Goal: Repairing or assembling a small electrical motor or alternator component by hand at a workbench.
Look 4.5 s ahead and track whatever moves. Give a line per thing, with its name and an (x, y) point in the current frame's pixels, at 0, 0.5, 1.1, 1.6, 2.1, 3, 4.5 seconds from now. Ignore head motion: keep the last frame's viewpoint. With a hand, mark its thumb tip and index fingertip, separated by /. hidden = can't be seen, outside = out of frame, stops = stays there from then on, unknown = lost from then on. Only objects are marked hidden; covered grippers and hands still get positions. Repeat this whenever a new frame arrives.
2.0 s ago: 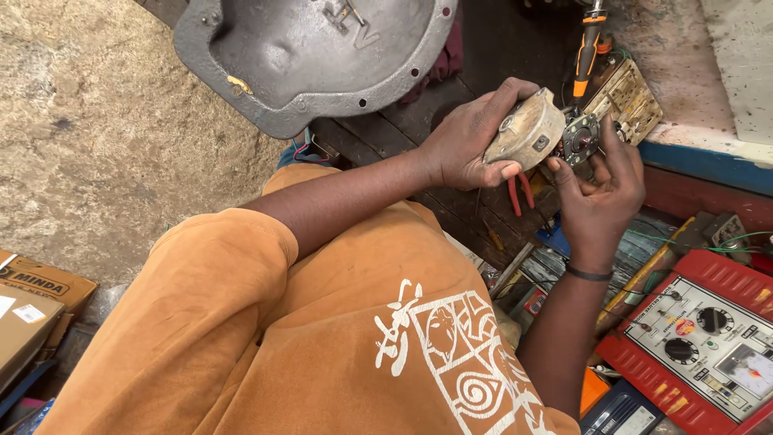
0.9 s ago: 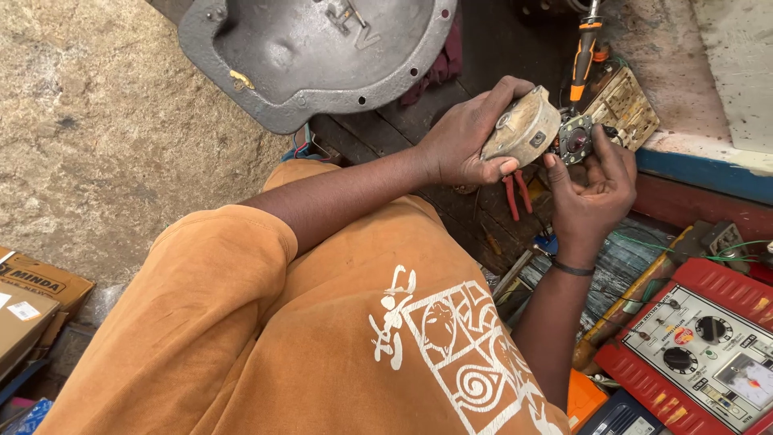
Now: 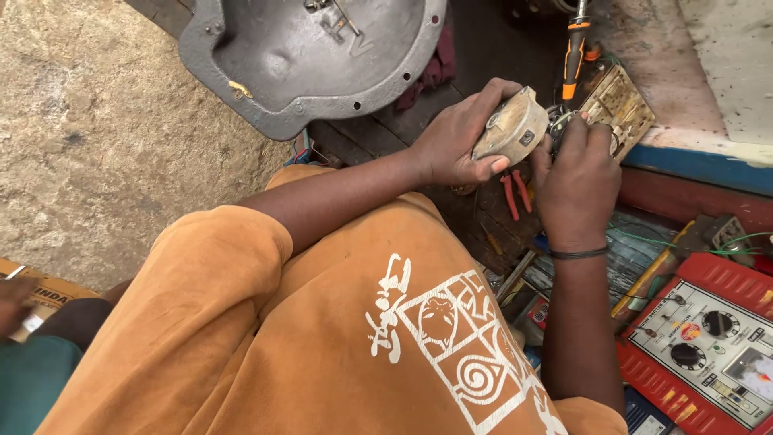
round metal motor end cap: (511, 128) (513, 128) (513, 131) (514, 135) (563, 110) (610, 164) (564, 159)
starter motor body with brush plate: (557, 126) (566, 122) (583, 136) (583, 140) (623, 147) (623, 147) (570, 65)
left hand: (510, 163)/(516, 91) (513, 164)/(517, 92) (512, 166)/(518, 95) (512, 173)/(516, 98) (542, 160)/(597, 59) (559, 167)/(582, 82) (539, 128)/(555, 85)
right hand: (542, 139)/(574, 120) (547, 137)/(588, 104) (547, 141)/(585, 117) (556, 146)/(584, 125) (600, 169)/(611, 151) (606, 181)/(650, 146) (556, 172)/(574, 135)

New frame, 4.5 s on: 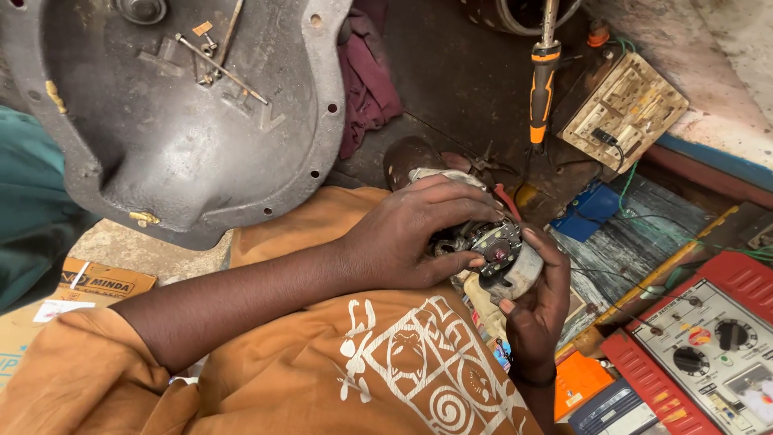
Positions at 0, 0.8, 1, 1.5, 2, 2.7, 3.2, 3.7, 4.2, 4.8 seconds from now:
round metal motor end cap: (517, 272) (515, 293) (516, 304) (517, 314) (523, 294) (534, 253) (556, 284) (525, 274) (517, 268) (513, 261)
starter motor body with brush plate: (488, 245) (503, 309) (516, 331) (530, 355) (566, 345) (574, 360) (531, 348) (480, 335) (470, 321) (473, 344)
left hand: (476, 268)/(491, 213) (491, 249)/(497, 238) (495, 259)/(493, 251) (496, 264)/(507, 255) (510, 253)/(510, 243) (501, 304)/(516, 233) (477, 239)/(498, 222) (463, 243)/(468, 223) (464, 234)/(463, 214) (503, 258)/(471, 220)
right hand: (505, 298)/(531, 231) (466, 299)/(527, 251) (466, 297)/(531, 266) (469, 306)/(533, 276) (470, 284)/(544, 262) (600, 265)/(544, 207) (543, 312)/(607, 246) (490, 287)/(557, 245) (475, 279)/(546, 243) (472, 295)/(563, 236)

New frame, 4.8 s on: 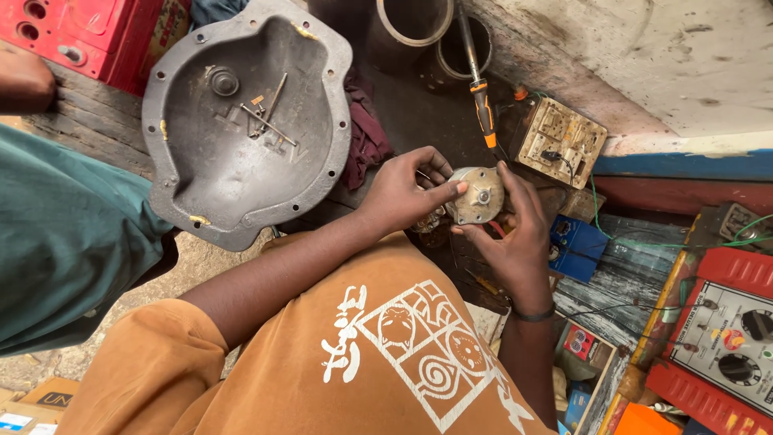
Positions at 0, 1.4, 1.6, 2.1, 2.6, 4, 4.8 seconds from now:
round metal motor end cap: (476, 196) (469, 193) (468, 196) (468, 203) (468, 205) (456, 202) (456, 203)
starter motor body with brush plate: (437, 210) (433, 207) (431, 208) (433, 198) (442, 194) (438, 202) (439, 204)
left hand: (466, 190)/(445, 178) (464, 184)/(468, 162) (462, 183)/(467, 163) (462, 198)/(463, 176) (467, 203)/(470, 161) (475, 234)/(470, 167) (472, 234)/(471, 173)
right hand: (452, 231)/(500, 162) (452, 231)/(485, 158) (451, 234)/(486, 161) (448, 242)/(487, 173) (457, 231)/(462, 228) (480, 185)/(484, 172) (473, 185)/(477, 173)

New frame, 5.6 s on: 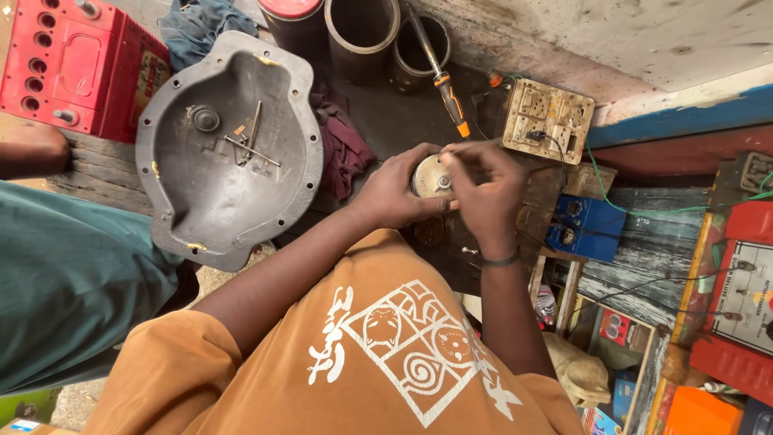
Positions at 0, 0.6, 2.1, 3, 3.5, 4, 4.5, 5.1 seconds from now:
round metal motor end cap: (436, 180) (435, 181) (446, 195) (448, 182) (441, 185) (434, 113) (365, 146) (407, 192)
starter motor body with brush plate: (418, 184) (409, 196) (410, 193) hidden hidden (456, 150) stops
red-handled pliers: (479, 210) (479, 210) hidden (480, 201) (458, 207) (475, 203) (487, 211) (500, 195)
thin metal rod: (457, 163) (466, 241) hidden (503, 246) stops
left hand: (456, 209)/(439, 153) (438, 228)/(427, 148) (417, 220)/(433, 166) (436, 216)/(450, 145) (430, 217)/(440, 145) (459, 163)/(431, 83) (387, 170)/(351, 116) (420, 227)/(403, 156)
right hand: (447, 158)/(450, 150) (465, 263)/(470, 260) (421, 211)/(453, 157) (485, 223)/(497, 205) (450, 229)/(465, 195) (463, 228)/(481, 200) (473, 240)/(488, 213) (484, 198)/(487, 189)

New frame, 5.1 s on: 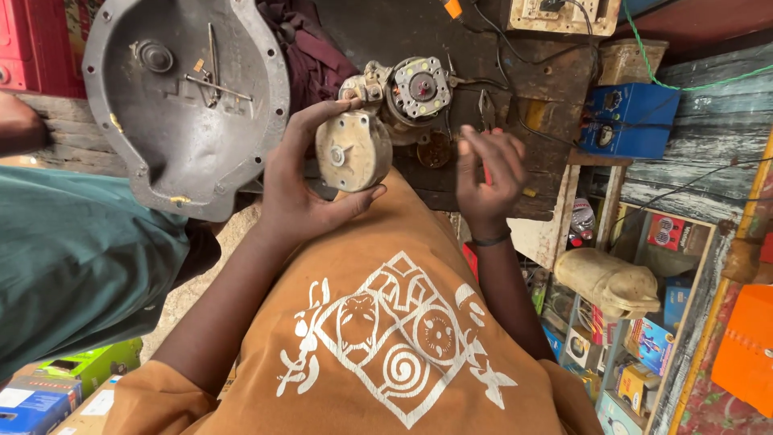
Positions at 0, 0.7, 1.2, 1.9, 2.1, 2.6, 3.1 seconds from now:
round metal motor end cap: (353, 151) (348, 160) (349, 157) (350, 156) (350, 163) (380, 195) (450, 212)
left hand: (377, 192)/(340, 106) (374, 200)/(343, 119) (373, 192)/(346, 120) (377, 186)/(341, 117) (372, 195)/(345, 129) (379, 223)/(372, 163) (382, 173)/(333, 98)
right hand: (470, 139)/(473, 127) (447, 111)/(451, 102) (414, 143)/(440, 97) (407, 165)/(447, 102) (401, 182)/(442, 111) (396, 187)/(384, 185) (460, 213)/(467, 195)

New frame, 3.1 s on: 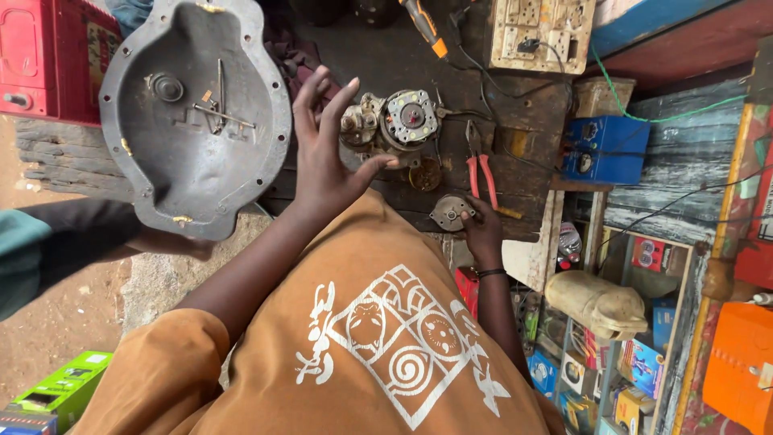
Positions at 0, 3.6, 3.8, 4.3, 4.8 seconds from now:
left hand: (393, 155)/(351, 83) (389, 350)/(397, 338) (363, 363)/(367, 346) (350, 389)/(348, 381) outside

